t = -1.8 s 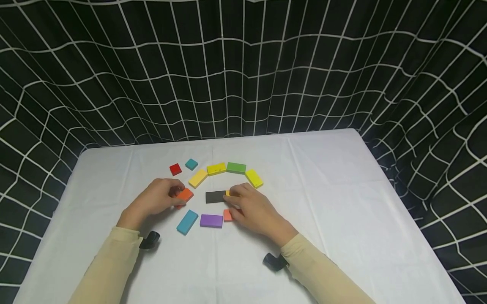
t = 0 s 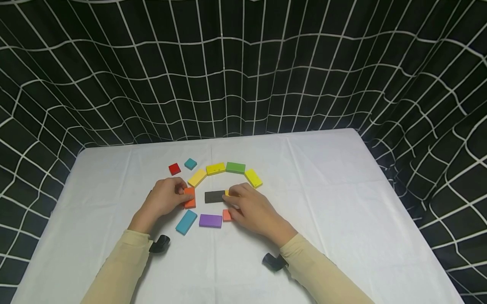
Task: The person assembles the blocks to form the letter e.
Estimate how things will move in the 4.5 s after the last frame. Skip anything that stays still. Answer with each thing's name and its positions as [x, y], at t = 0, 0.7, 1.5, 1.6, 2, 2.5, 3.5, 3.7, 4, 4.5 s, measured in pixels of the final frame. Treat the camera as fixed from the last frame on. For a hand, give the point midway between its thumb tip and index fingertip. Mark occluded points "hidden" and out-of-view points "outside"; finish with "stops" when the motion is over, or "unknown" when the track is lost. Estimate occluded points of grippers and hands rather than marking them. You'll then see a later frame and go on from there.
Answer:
dark purple square block: hidden hidden hidden hidden hidden hidden [154, 195] [154, 195] [156, 194] [181, 189]
left hand: [205, 189] [205, 189] [206, 191] [206, 191] [206, 192] [206, 191] [173, 190] [174, 191] [175, 189] [199, 187]

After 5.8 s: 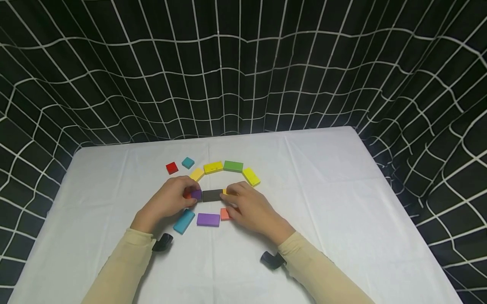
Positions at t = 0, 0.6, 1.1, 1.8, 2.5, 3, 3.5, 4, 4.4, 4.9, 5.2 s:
left hand: [214, 193] [214, 194] [206, 189] [199, 214] [199, 217] [203, 215] [205, 214] [206, 213] [206, 213] [206, 213] [202, 214]

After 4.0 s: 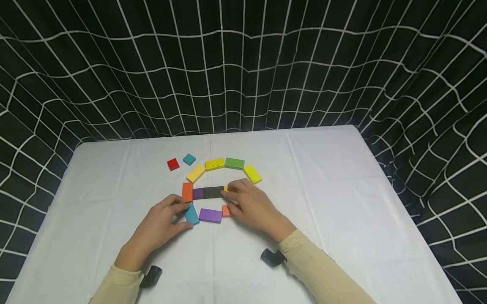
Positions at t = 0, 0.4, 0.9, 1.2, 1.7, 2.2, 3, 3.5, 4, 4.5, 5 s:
purple rectangular block: [211, 215] [211, 215] [211, 215] [211, 215] [209, 215] [210, 219] [206, 231] stops
right hand: [238, 194] [238, 194] [238, 194] [234, 199] [226, 209] [226, 214] [223, 225] [221, 225] [221, 225] [221, 225] [244, 201]

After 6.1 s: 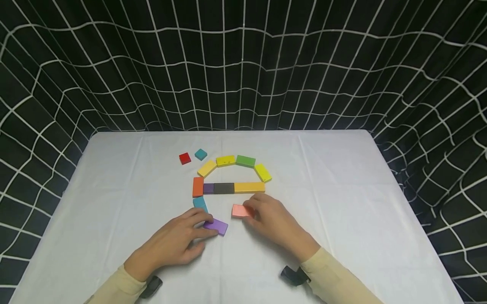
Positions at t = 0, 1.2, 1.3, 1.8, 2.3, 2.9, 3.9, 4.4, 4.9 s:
pink rectangular block: [242, 211] [239, 227] stops
left hand: [225, 230] [226, 230] [226, 230] [226, 230] [229, 230] [243, 239] stops
right hand: [255, 208] [252, 223] [252, 223] [252, 223] [252, 202] [231, 155] [217, 152] stops

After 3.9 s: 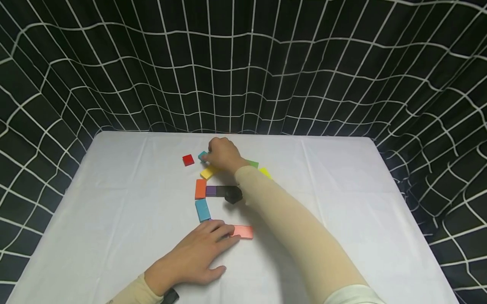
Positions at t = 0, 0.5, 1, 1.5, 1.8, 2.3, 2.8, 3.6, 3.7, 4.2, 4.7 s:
teal square block: [203, 156] [204, 156] [207, 156] [223, 170] [236, 179] [249, 192] [255, 209] [259, 229] stops
right hand: [220, 155] [220, 156] [223, 155] [238, 168] [249, 178] [262, 190] [267, 205] [269, 222] [269, 223] stops

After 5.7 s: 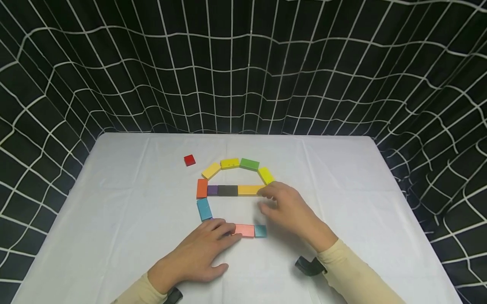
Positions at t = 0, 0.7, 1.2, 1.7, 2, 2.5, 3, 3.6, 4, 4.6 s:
red square block: [189, 160] [189, 160] [189, 160] [189, 160] [189, 160] [189, 158] [188, 158] [193, 157] [203, 162] [221, 173]
right hand: [268, 196] [237, 167] [223, 158] [213, 151] [210, 152] [206, 159] [206, 160] [210, 157] [219, 162] [234, 171]

